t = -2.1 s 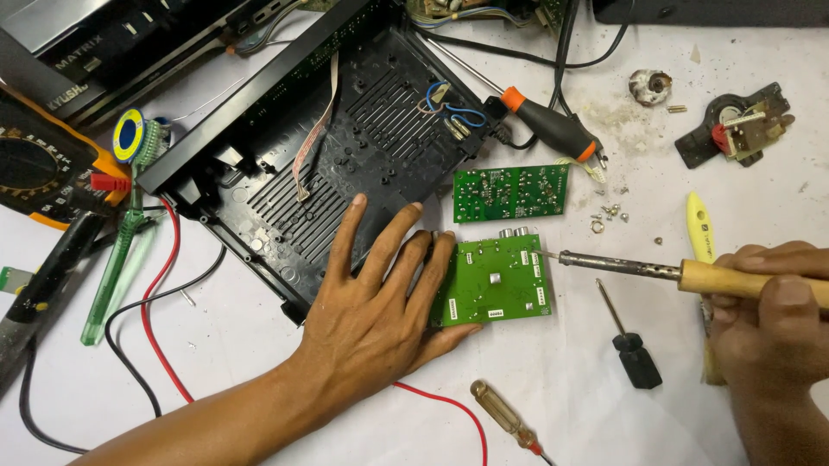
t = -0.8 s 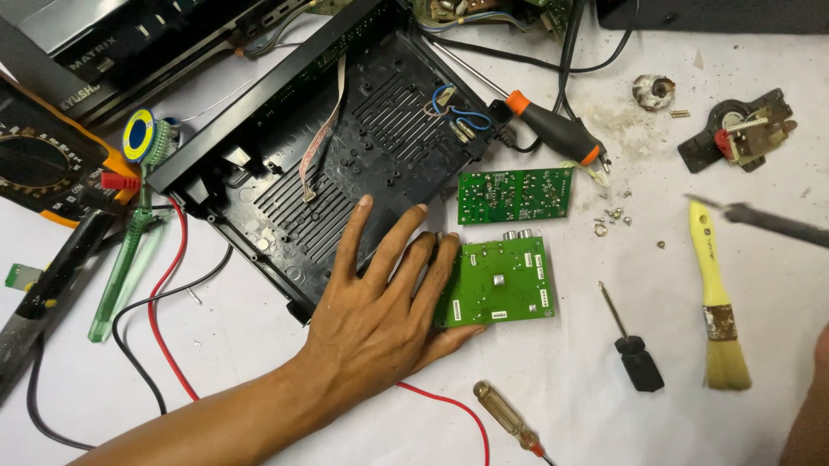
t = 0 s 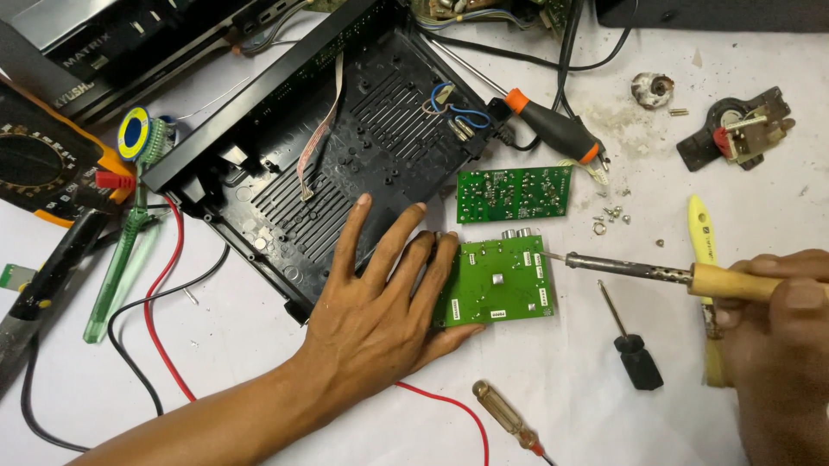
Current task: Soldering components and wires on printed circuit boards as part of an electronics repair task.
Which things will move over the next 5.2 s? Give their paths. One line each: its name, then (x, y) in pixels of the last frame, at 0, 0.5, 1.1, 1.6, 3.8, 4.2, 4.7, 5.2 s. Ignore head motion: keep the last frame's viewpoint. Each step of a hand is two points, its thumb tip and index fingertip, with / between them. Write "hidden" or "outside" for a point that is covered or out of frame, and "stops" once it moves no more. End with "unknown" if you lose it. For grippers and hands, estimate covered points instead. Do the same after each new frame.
soldering iron with wooden handle: (702, 280) (694, 281) (690, 281) (690, 283) (730, 296) (687, 292) (691, 290) (673, 288)
right hand: (742, 307)/(758, 307) (778, 286)/(755, 282) (775, 289)/(751, 288) (772, 293)/(752, 289) (828, 294)/(791, 288) (768, 308)/(742, 296) (771, 298)/(751, 280) (747, 298)/(733, 277)

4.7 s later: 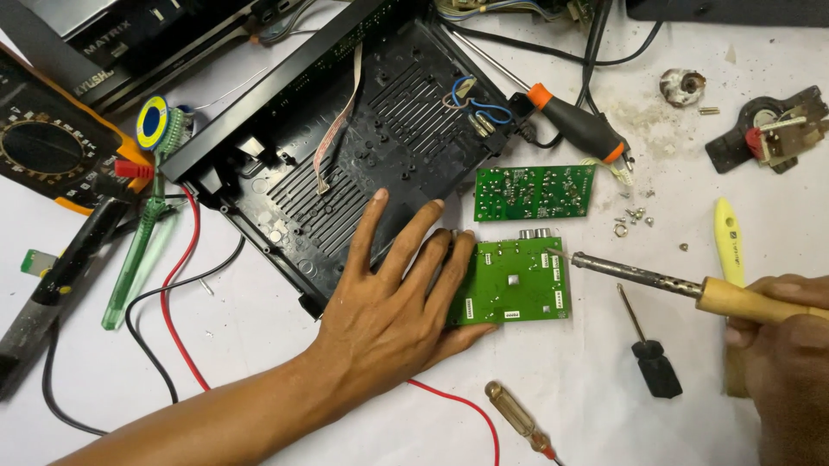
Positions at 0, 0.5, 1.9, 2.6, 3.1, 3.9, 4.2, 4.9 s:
soldering iron with wooden handle: (712, 295) (694, 294) (669, 288) (650, 287) (656, 287) (632, 291) stops
left hand: (506, 323)/(467, 237) (504, 329)/(463, 240) (499, 329)/(453, 245) stops
right hand: (799, 307)/(776, 287) (774, 306)/(759, 284) (759, 297)/(720, 290) (735, 317)/(707, 284) (740, 295)/(714, 289) (706, 303)/(692, 285) (702, 307)/(690, 284) (700, 307)/(687, 286)

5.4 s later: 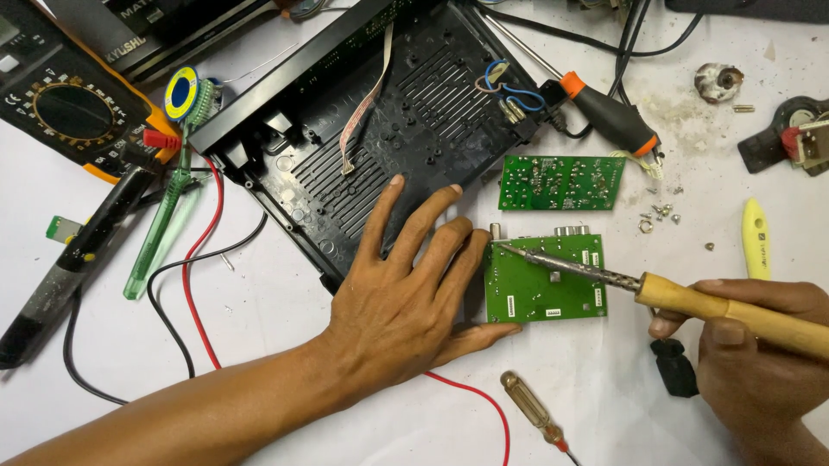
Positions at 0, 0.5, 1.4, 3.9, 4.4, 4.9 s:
soldering iron with wooden handle: (650, 290) (650, 291) (649, 292) hidden hidden (773, 260)
left hand: (532, 327)/(479, 233) (531, 326)/(478, 233) (531, 328)/(477, 234) (530, 336)/(474, 234) (517, 339)/(475, 242) (451, 261)/(490, 242)

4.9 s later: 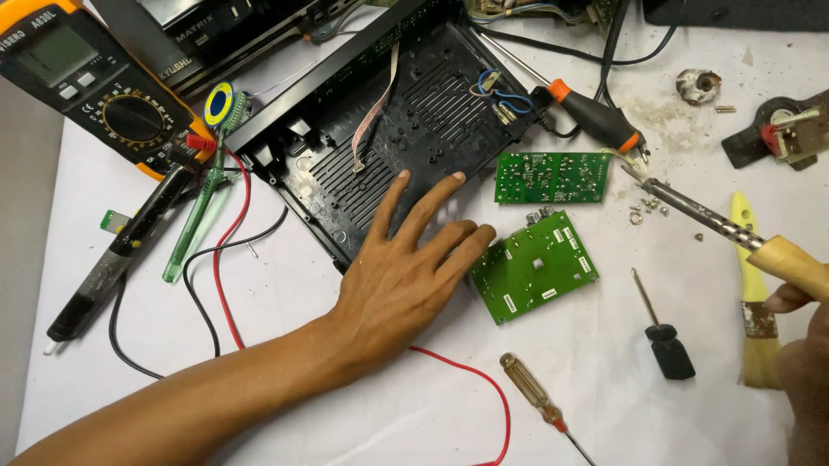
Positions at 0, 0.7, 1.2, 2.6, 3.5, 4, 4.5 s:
soldering iron with wooden handle: (771, 254) (753, 260) (767, 259) (713, 247) (679, 266) (671, 259) (661, 261)
green circuit board with white labels: (532, 267) (541, 257) (536, 245) (513, 203) (509, 207) stops
left hand: (453, 247)/(488, 228) (471, 247)/(477, 251) (466, 260)/(480, 267) (444, 242)/(461, 243) (456, 249)/(457, 249) (449, 251)/(458, 250) (440, 251)/(458, 251)
right hand: (823, 279)/(793, 293) (808, 303)/(789, 318) outside (807, 259)/(758, 248) (759, 264)/(732, 265) (749, 253)/(719, 256) (742, 251)/(706, 256)

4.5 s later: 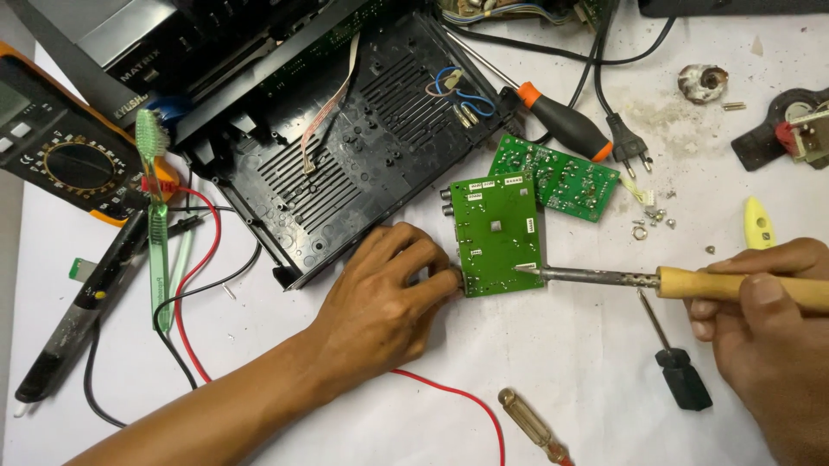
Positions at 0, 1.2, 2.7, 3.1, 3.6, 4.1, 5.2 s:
soldering iron with wooden handle: (670, 282) (653, 292) (639, 287) (639, 286) (637, 286) (667, 270) (638, 284)
left hand: (428, 287)/(446, 288) (458, 283)/(450, 279) stops
right hand: (761, 273)/(720, 276) (733, 293)/(708, 280) (715, 283)/(699, 272) (715, 286)/(698, 273) (710, 283)/(696, 277) (748, 279)/(711, 269) (710, 280)/(692, 272)

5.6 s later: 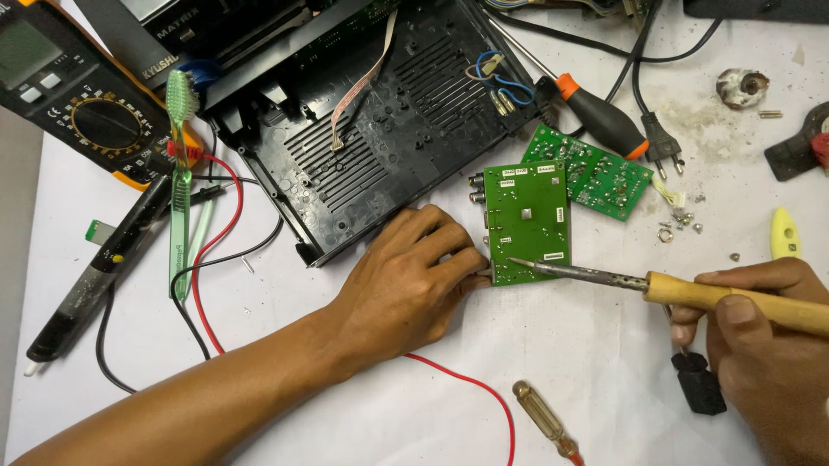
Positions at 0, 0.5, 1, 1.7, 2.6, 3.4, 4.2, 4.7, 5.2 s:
soldering iron with wooden handle: (657, 286) (680, 276) outside outside outside outside outside outside (728, 256)
green circuit board with white labels: (527, 223) (527, 222) (537, 225) (529, 227) (530, 227) (529, 226) (530, 226) (529, 226) (544, 218)
left hand: (484, 271)/(472, 269) (485, 271)/(473, 269) (494, 275)/(486, 263) (492, 275)/(476, 271) (495, 275)/(481, 268) (494, 277)/(477, 268) (493, 276)/(478, 267) (492, 279)/(478, 267) (505, 280)/(502, 260)
right hand: (730, 286)/(716, 281) (767, 278)/(733, 270) outside outside outside outside outside outside (827, 250)/(780, 257)

